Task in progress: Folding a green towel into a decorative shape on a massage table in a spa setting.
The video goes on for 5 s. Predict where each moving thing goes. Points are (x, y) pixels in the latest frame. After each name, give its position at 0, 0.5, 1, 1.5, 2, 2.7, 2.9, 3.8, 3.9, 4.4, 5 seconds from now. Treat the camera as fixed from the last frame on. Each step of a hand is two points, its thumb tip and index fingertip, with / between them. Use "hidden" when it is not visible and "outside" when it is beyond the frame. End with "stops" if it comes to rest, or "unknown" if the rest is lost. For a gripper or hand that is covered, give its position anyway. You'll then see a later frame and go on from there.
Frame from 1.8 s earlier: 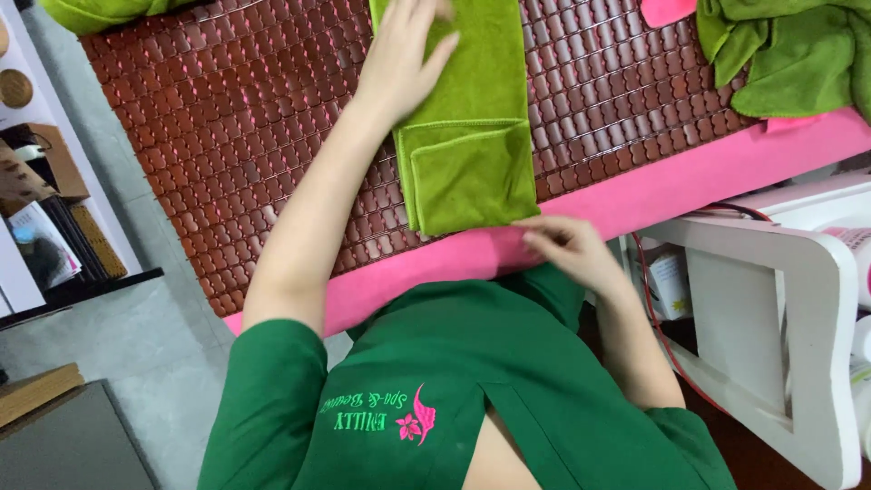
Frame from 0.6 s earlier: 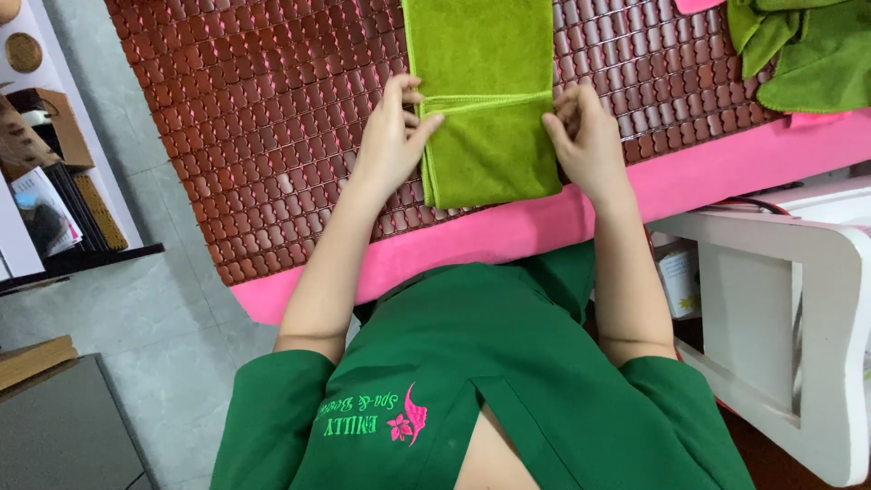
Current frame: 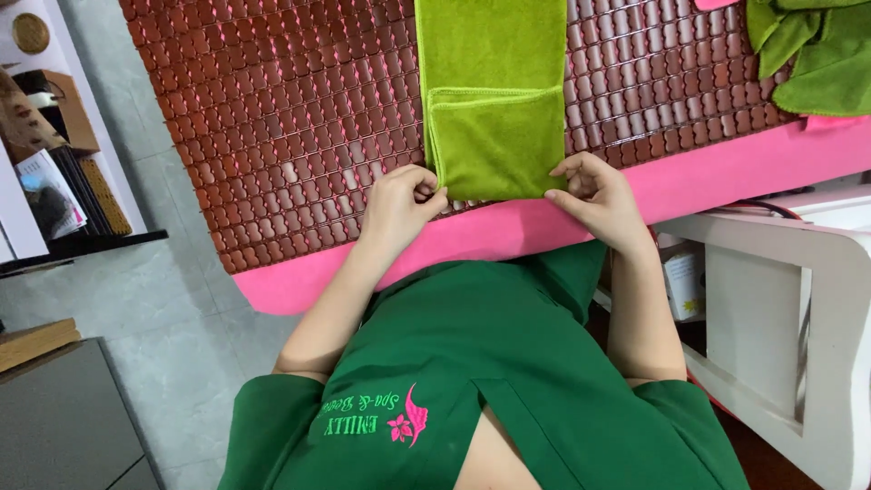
long folded green towel: (493, 98) (492, 101) (487, 103) (488, 95) (490, 93) (491, 96) (490, 100) (489, 91) (489, 90) (489, 89) (488, 73)
left hand: (446, 194)/(436, 190) (435, 188)/(435, 179) (432, 166)/(419, 150) (441, 124)/(432, 109) (443, 107)/(438, 84) (461, 222)/(471, 180) (452, 210)/(455, 189) (466, 165)/(481, 165) (469, 167)/(482, 164) (470, 171)/(484, 156) (463, 129)/(479, 115)
right hand: (549, 195)/(553, 175) (544, 206)/(540, 189) (565, 161)/(565, 152) (547, 117)/(547, 106) (550, 105)/(553, 86) (519, 212)/(516, 180) (530, 192)/(524, 180) (543, 156)/(534, 151) (545, 159)/(534, 153) (539, 167)/(532, 156) (550, 134)/(548, 119)

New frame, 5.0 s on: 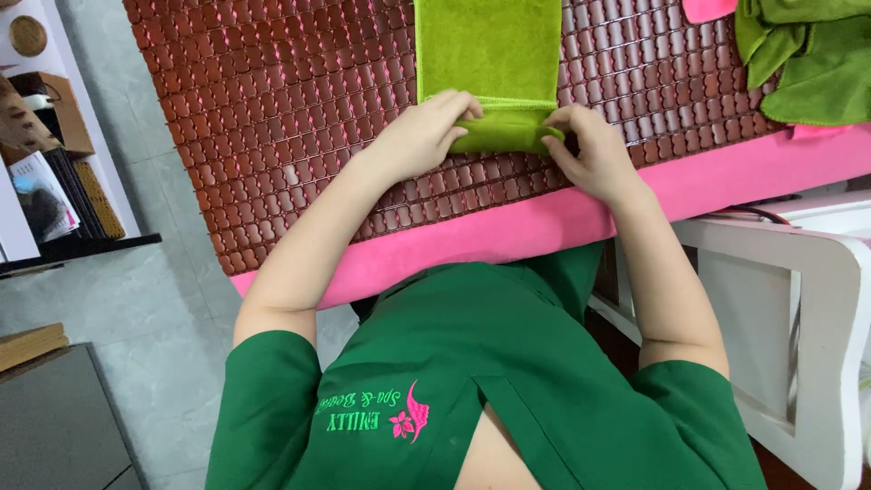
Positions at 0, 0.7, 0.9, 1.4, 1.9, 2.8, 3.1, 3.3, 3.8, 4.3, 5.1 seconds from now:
long folded green towel: (487, 78) (489, 74) (489, 74) (489, 57) (492, 45) (488, 46) (492, 61) (493, 60) (494, 50) (495, 45) (499, 64)
left hand: (463, 132)/(478, 118) (475, 149)/(482, 127) (471, 143)/(481, 120) (469, 106)/(475, 98) (461, 59)/(473, 62) (459, 90)/(480, 65) (456, 120)/(476, 104) (465, 122)/(478, 99) (462, 76)/(470, 72) (470, 84)/(488, 69) (480, 125)/(492, 109)
right hand: (547, 138)/(546, 124) (548, 141)/(532, 118) (549, 139)/(533, 116) (559, 104)/(545, 92) (559, 71)/(551, 69) (548, 92)/(533, 81) (550, 124)/(535, 112) (552, 120)/(539, 106) (557, 76)/(550, 71) (551, 66)/(543, 68) (546, 141)/(532, 114)

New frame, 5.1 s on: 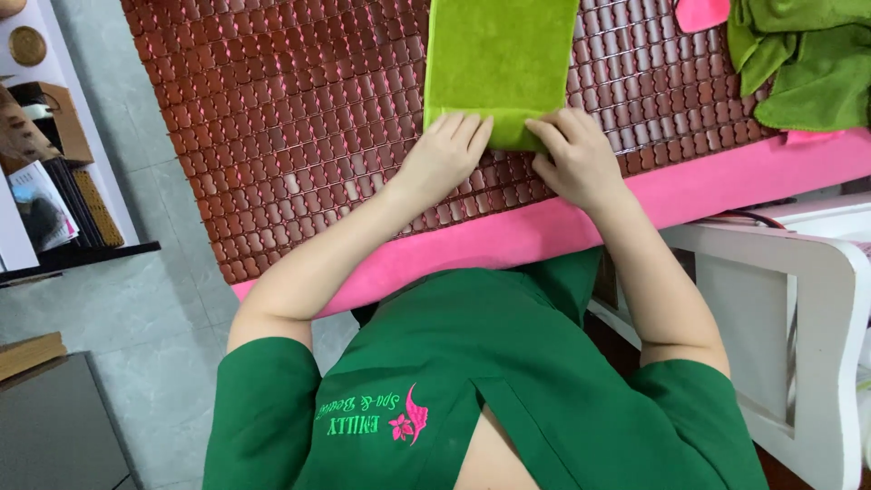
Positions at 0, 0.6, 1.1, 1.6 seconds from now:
long folded green towel: (498, 73) (496, 71) (496, 62) (497, 98)
right hand: (545, 148)/(531, 122) (470, 44)/outside unknown

